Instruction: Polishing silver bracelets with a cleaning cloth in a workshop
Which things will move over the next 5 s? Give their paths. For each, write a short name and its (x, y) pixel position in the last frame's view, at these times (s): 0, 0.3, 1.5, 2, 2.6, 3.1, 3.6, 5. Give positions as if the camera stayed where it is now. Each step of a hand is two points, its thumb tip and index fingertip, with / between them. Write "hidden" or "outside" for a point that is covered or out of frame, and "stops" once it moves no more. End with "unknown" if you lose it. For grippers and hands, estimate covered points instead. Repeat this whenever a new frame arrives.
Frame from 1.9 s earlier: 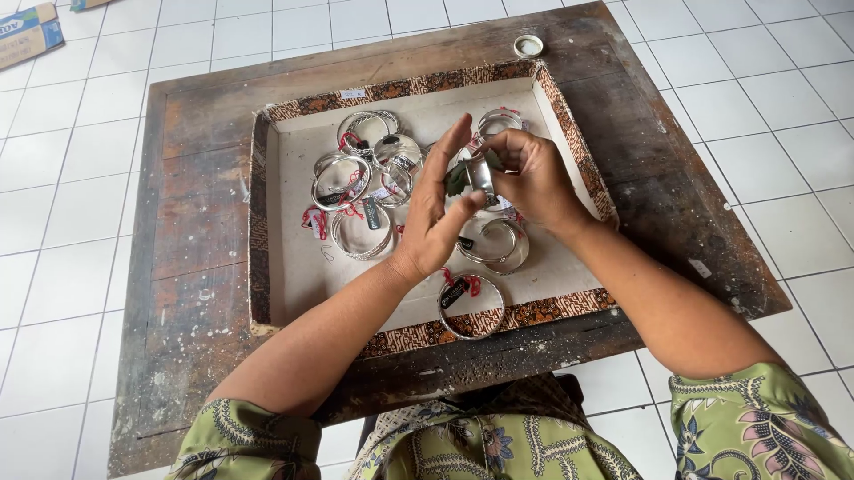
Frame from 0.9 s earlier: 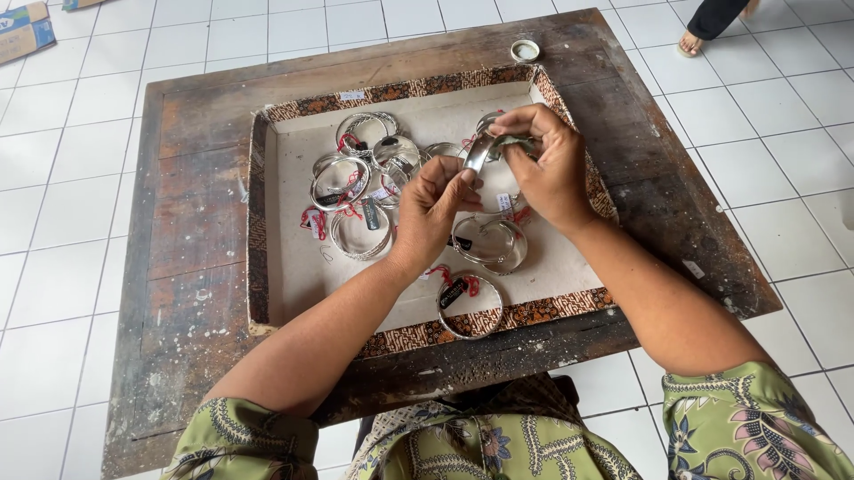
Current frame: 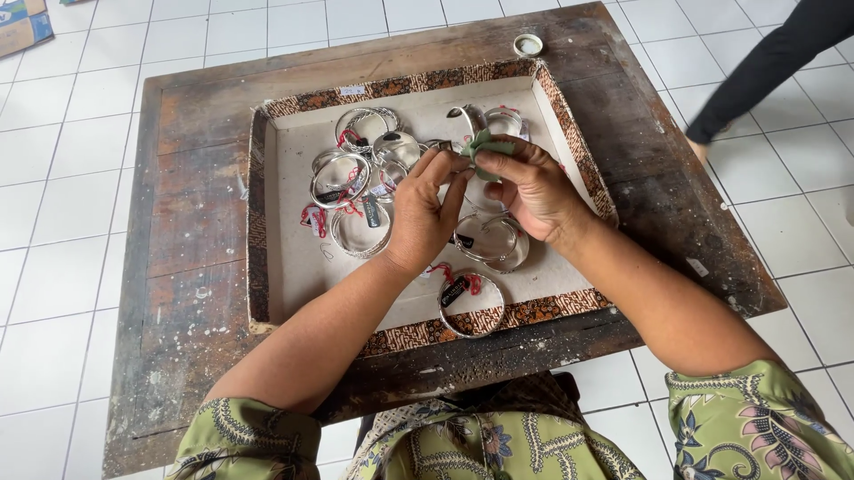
wide silver cuff bracelet: (464, 133) (467, 139) (463, 158) (466, 166) (475, 173) (484, 161) (482, 170) (480, 162)
left hand: (469, 169)/(468, 169) (471, 176)/(475, 177) (461, 165)/(463, 144) (471, 172)/(458, 167) (490, 188)/(474, 177) (486, 181)/(484, 170) stops
right hand: (480, 157)/(478, 143) (500, 146)/(496, 141) (487, 175)/(482, 177) (493, 142)/(467, 152) (484, 148)/(462, 133) (503, 129)/(461, 122) (489, 142)/(465, 136) (487, 133)/(465, 127)

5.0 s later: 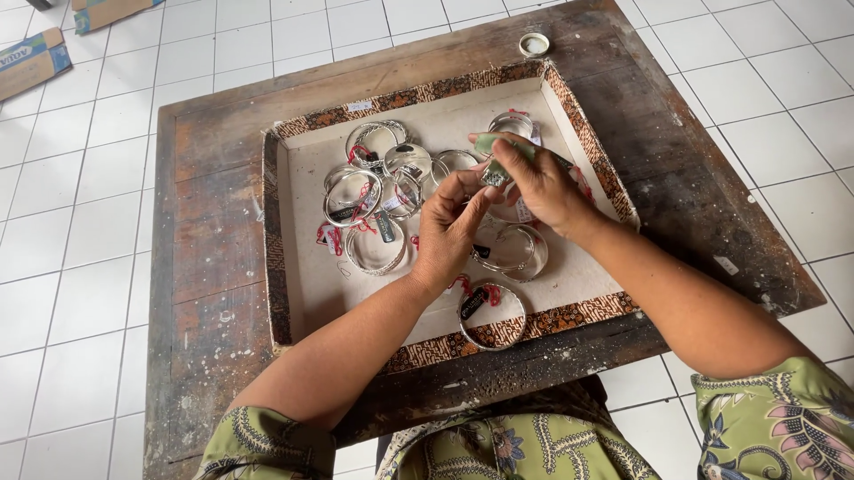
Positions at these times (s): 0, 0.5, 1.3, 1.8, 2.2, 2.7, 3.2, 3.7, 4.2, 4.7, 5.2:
wide silver cuff bracelet: (494, 175) (487, 185) (496, 188) (498, 197) (516, 201) (504, 201) (493, 202) stops
green polishing cloth: (500, 148) (495, 160) (505, 162) (494, 173) (521, 179) (507, 177) (515, 175) (517, 175) (521, 168) (525, 163) (527, 164)
left hand: (498, 189)/(498, 181) (493, 188)/(493, 171) (507, 198)/(504, 181) (499, 199)/(500, 180) (512, 210)/(516, 189) (503, 211)/(506, 197) (503, 211)/(506, 197) (503, 213)/(507, 201) (493, 209)/(499, 202) (497, 204)/(505, 188) (508, 210)/(507, 191)
right hand: (500, 147)/(476, 139) (490, 161)/(466, 128) (481, 173)/(467, 159) (511, 178)/(488, 173) (513, 185)/(498, 191) (505, 185)/(497, 189) (488, 203)/(508, 188) (492, 204)/(497, 188) (502, 186)/(497, 187) (502, 185)/(505, 184) (491, 198)/(511, 189)

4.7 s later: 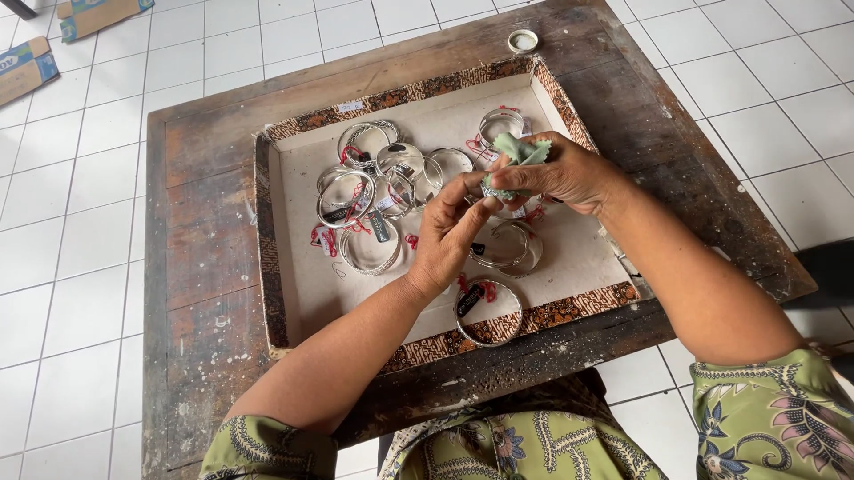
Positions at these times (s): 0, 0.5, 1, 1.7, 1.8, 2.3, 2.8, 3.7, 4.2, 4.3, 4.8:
wide silver cuff bracelet: (491, 191) (487, 193) (492, 193) (484, 189) (486, 189) (493, 171) (507, 183) (490, 182) (472, 179) (472, 177) (484, 185)
green polishing cloth: (516, 157) (518, 158) (522, 158) (527, 150) (529, 150) (529, 149) (524, 135) (520, 158) (522, 140) (525, 139) (530, 147)
left hand: (490, 198)/(497, 183) (501, 204)/(499, 185) (498, 205)/(497, 190) (488, 193)/(490, 191) (490, 196)/(491, 194) (486, 197)/(496, 185) (494, 200)/(503, 191) (490, 198)/(494, 202) (446, 192)/(451, 180) (445, 190)/(452, 176) (478, 192)/(487, 184)
right hand: (494, 179)/(497, 179) (484, 193)/(503, 183) (491, 189)/(508, 183) (486, 194)/(501, 184) (487, 194)/(499, 179) (482, 181)/(469, 161) (513, 144)/(483, 159) (484, 181)/(468, 176) (492, 150)/(474, 162) (490, 152)/(474, 157) (481, 184)/(502, 165)

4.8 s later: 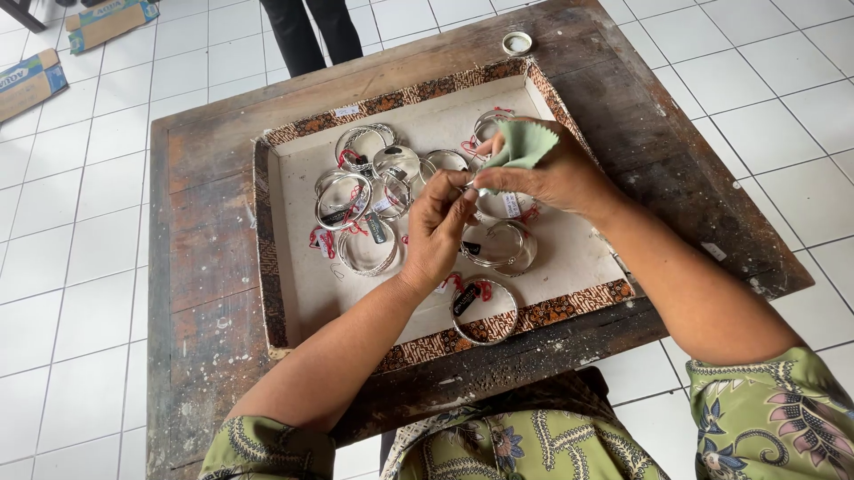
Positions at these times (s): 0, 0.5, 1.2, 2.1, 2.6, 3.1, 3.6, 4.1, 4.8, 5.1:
wide silver cuff bracelet: (478, 184) (498, 190) (500, 208) (485, 199) (476, 194) (486, 190) (486, 191) (485, 192) (473, 169) (482, 172)
green polishing cloth: (522, 145) (528, 142) (505, 165) (500, 156) (496, 162) (525, 151) (509, 169) (530, 149) (506, 155) (518, 156)
left hand: (471, 191)/(480, 183) (477, 201)/(489, 193) (479, 205)/(492, 196) (470, 184)/(474, 204) (460, 177)/(471, 194) (494, 211)/(485, 198) (491, 203)/(475, 198) (490, 198)/(470, 194) (485, 196)/(471, 200) (496, 204)/(480, 203)
right hand: (474, 183)/(495, 164) (501, 178)/(498, 152) (475, 216)/(474, 145) (471, 191)/(466, 125) (466, 193)/(454, 145) (503, 171)/(483, 152) (479, 215)/(466, 169) (496, 180)/(495, 162) (477, 189)/(476, 139) (486, 174)/(468, 155)

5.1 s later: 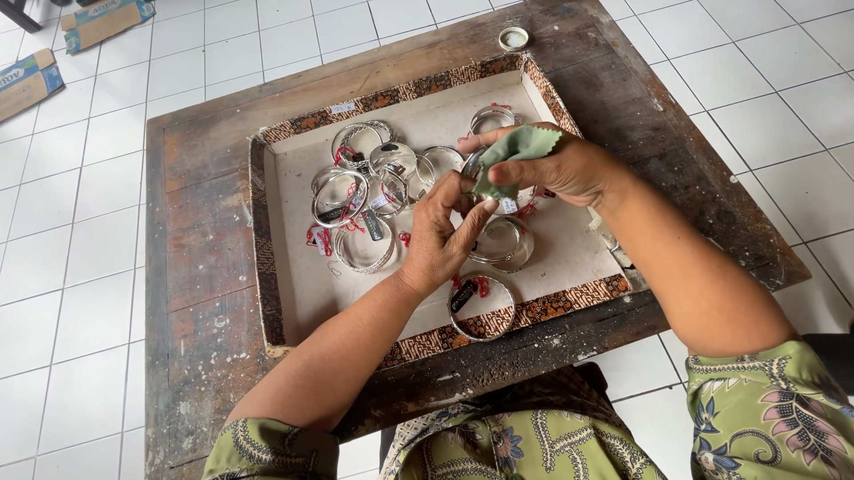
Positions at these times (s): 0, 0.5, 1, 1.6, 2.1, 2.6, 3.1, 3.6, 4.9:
wide silver cuff bracelet: (479, 171) (482, 181) (488, 173) (490, 171) (492, 169) (490, 166) (488, 164) (479, 152) (455, 145)
green polishing cloth: (515, 153) (519, 157) (533, 132) (520, 149) (518, 144) (501, 150) (529, 126) (540, 109) (488, 156)
left hand: (494, 202)/(478, 202) (498, 209)/(477, 211) (490, 192)/(482, 152) (491, 199)/(491, 171) (479, 190)/(476, 164) (479, 192)/(473, 181) (488, 195)/(473, 191) (484, 186)/(474, 175) (463, 188)/(464, 181)
right hand: (483, 172)/(465, 153) (490, 207)/(468, 166) (511, 133)/(477, 144) (490, 180)/(493, 180) (508, 130)/(472, 167) (463, 183)/(454, 156) (498, 117)/(459, 138) (496, 118)/(492, 122) (463, 158)/(463, 144)

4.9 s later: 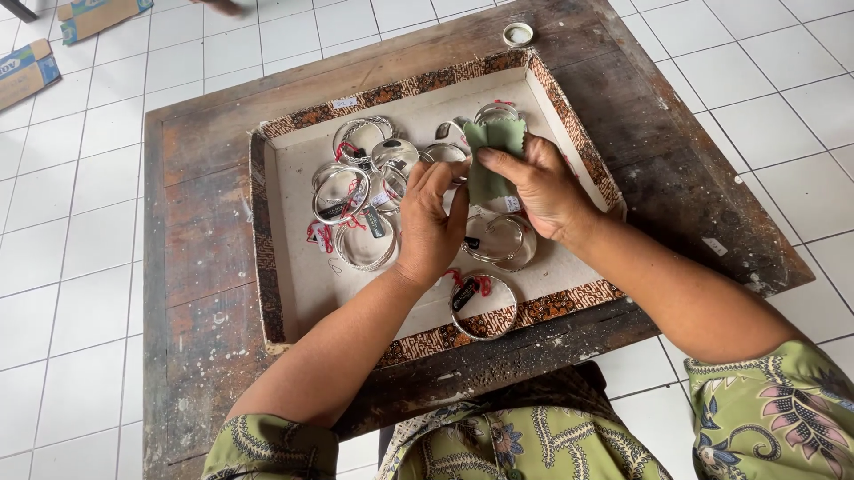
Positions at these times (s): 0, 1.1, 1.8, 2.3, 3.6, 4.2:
wide silver cuff bracelet: (460, 141) (496, 162) (469, 145) (487, 164) (501, 152) (501, 174)
green polishing cloth: (494, 153) (516, 122) (491, 149) (494, 145) (492, 125) (491, 144)
left hand: (467, 186)/(468, 179) (483, 186)/(469, 154) (479, 176)/(458, 147) (502, 191)/(489, 156) (493, 187)/(486, 161) (492, 188)/(476, 165)
right hand: (468, 155)/(468, 140) (501, 145)/(507, 154) (465, 160)/(474, 149) (470, 154)/(478, 125) (507, 143)/(503, 116) (472, 156)/(489, 139)

